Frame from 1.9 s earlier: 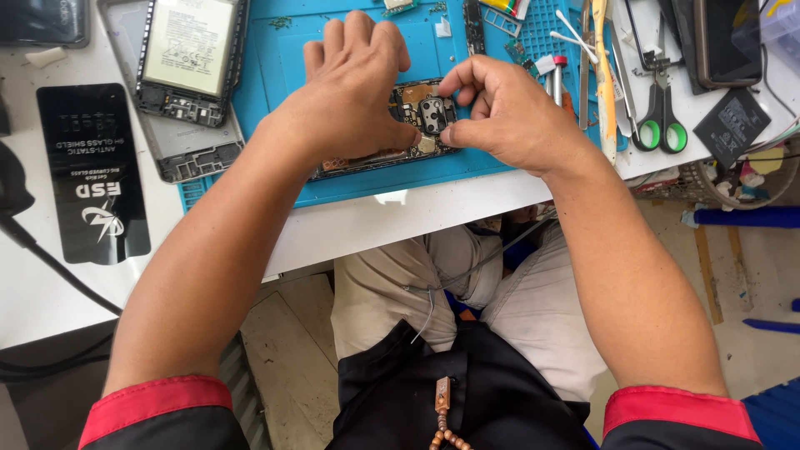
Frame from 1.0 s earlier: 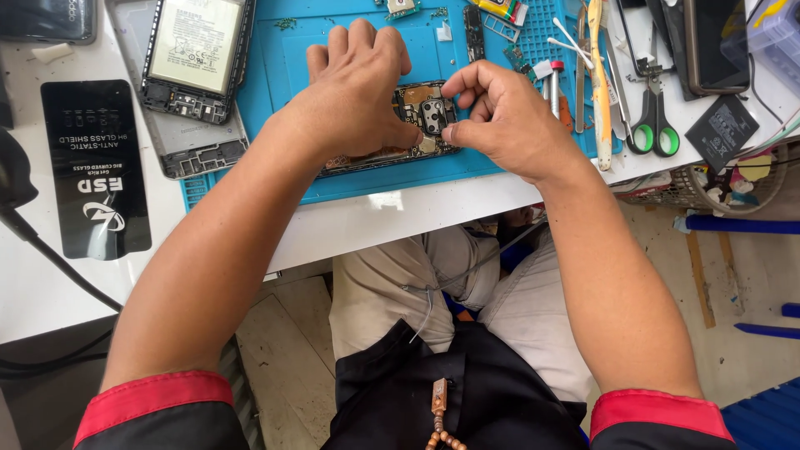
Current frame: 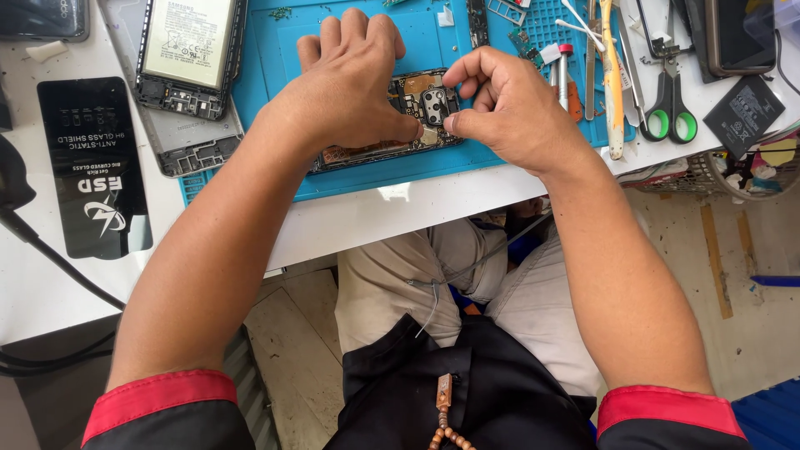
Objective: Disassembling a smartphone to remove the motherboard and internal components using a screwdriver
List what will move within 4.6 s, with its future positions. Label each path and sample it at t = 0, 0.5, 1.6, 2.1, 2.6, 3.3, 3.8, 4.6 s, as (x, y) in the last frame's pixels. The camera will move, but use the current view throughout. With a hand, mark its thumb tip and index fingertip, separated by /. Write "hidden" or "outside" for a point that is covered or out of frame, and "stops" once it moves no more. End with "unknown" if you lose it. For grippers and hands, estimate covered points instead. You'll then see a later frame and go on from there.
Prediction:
left hand: (419, 138)/(393, 61) (417, 137)/(392, 64) (419, 137)/(392, 65) (419, 137)/(391, 67) (419, 132)/(392, 69) (409, 122)/(392, 68) (421, 134)/(392, 71) (406, 153)/(371, 69)
right hand: (447, 125)/(448, 87) (446, 127)/(446, 88) (442, 135)/(434, 93) (435, 140)/(433, 93) (437, 139)/(433, 90) (442, 139)/(433, 89) (443, 140)/(432, 91) (447, 133)/(434, 85)

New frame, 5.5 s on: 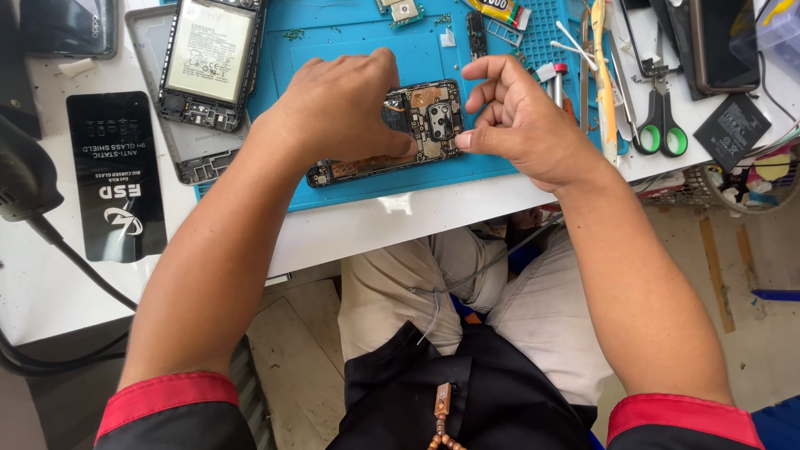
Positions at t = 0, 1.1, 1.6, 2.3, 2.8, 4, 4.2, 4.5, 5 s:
opened blue smartphone with exposed motherboard: (384, 135) (388, 134) (387, 121) (434, 98) (440, 101) (437, 101) (437, 102) stops
left hand: (411, 154)/(382, 91) (410, 153)/(386, 89) (404, 147)/(388, 75) (443, 113)/(460, 83) (447, 89)/(461, 86) (454, 76)/(456, 92) (454, 80)/(456, 96) (452, 84)/(456, 94) (444, 99)/(458, 95)

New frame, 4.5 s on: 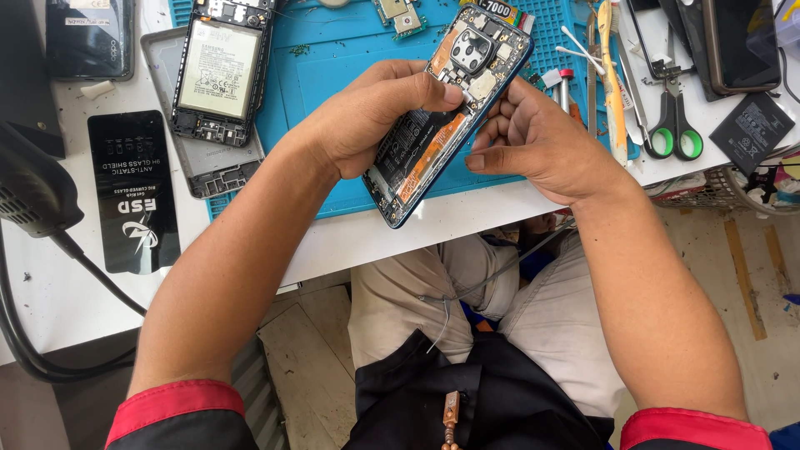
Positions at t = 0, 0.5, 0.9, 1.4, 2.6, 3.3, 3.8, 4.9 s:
left hand: (457, 96)/(462, 106) (450, 111)/(464, 107) (450, 113)/(465, 107) (452, 116)/(466, 109) (462, 113)/(472, 117) stops

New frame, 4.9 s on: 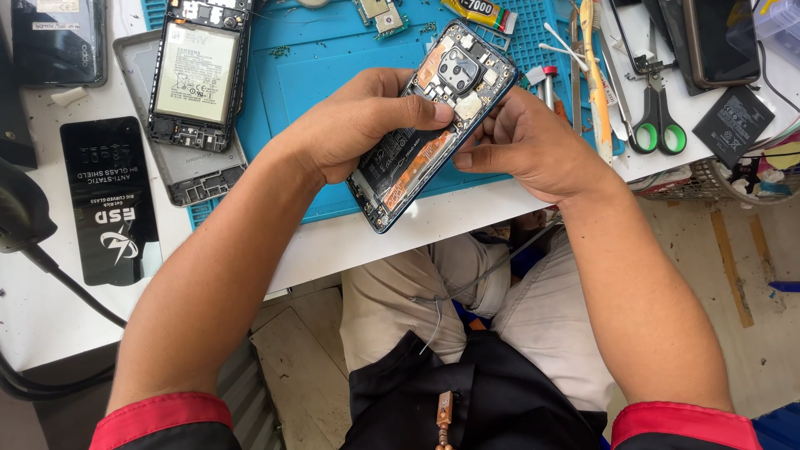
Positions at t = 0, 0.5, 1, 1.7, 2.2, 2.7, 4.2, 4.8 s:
opened blue smartphone with exposed motherboard: (430, 125) (429, 125) (429, 125) (397, 75) stops
left hand: (446, 114)/(449, 116) (446, 114)/(450, 117) (446, 114)/(446, 116) (413, 40)/(412, 51) (411, 38)/(416, 51) (412, 38)/(415, 54) stops

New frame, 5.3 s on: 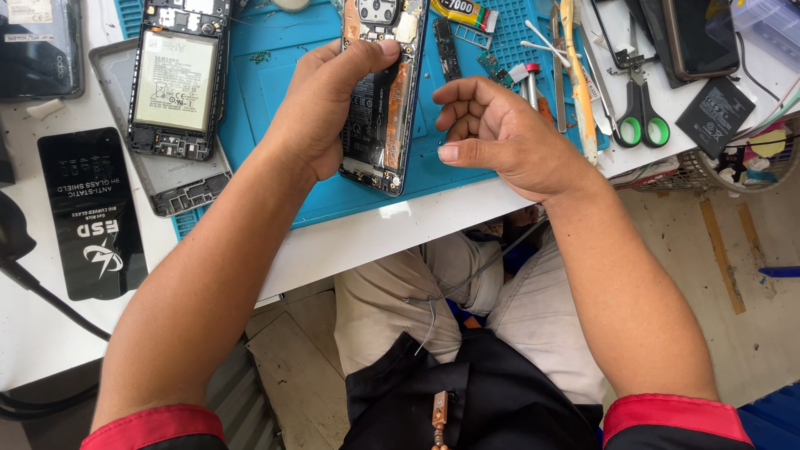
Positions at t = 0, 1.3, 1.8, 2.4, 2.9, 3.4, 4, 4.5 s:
opened blue smartphone with exposed motherboard: (379, 82) (436, 67) (442, 73) (447, 96) (443, 106) (442, 110) stops
left hand: (393, 46)/(398, 59) (400, 51)/(421, 35) (408, 67)/(408, 74) (430, 106)/(438, 77) (429, 112)/(427, 89) (420, 120)/(428, 90) (418, 122)/(417, 101) (414, 118)/(425, 96)
right hand: (444, 154)/(436, 100) (413, 152)/(485, 23) (419, 155)/(459, 39) (432, 175)/(453, 60) (418, 170)/(454, 68) (421, 180)/(465, 67) (427, 185)/(450, 78) (425, 185)/(443, 78)

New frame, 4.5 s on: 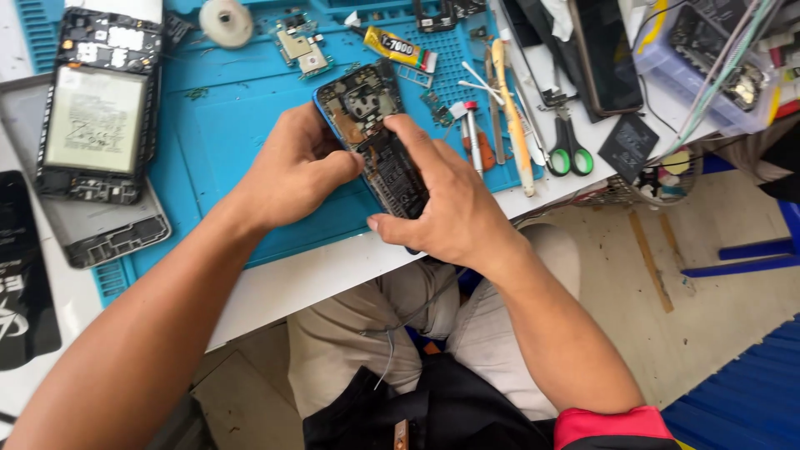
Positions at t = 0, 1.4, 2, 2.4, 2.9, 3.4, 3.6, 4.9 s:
opened blue smartphone with exposed motherboard: (385, 155) (386, 153) (388, 161) (388, 159) (390, 159) (394, 158) (398, 159) (402, 158)
left hand: (359, 160)/(369, 139) (361, 157)/(368, 139) (366, 151)/(369, 140) (362, 152)/(362, 145) (362, 153)/(361, 144) (371, 156)/(361, 152) (378, 161)/(358, 162) (382, 174)/(368, 166)
right hand: (373, 225)/(385, 121) (374, 223)/(386, 116) (382, 221)/(383, 119) (383, 221)/(385, 122) (381, 217)/(383, 122) (396, 226)/(391, 125) (400, 232)/(399, 126) (398, 240)/(421, 114)

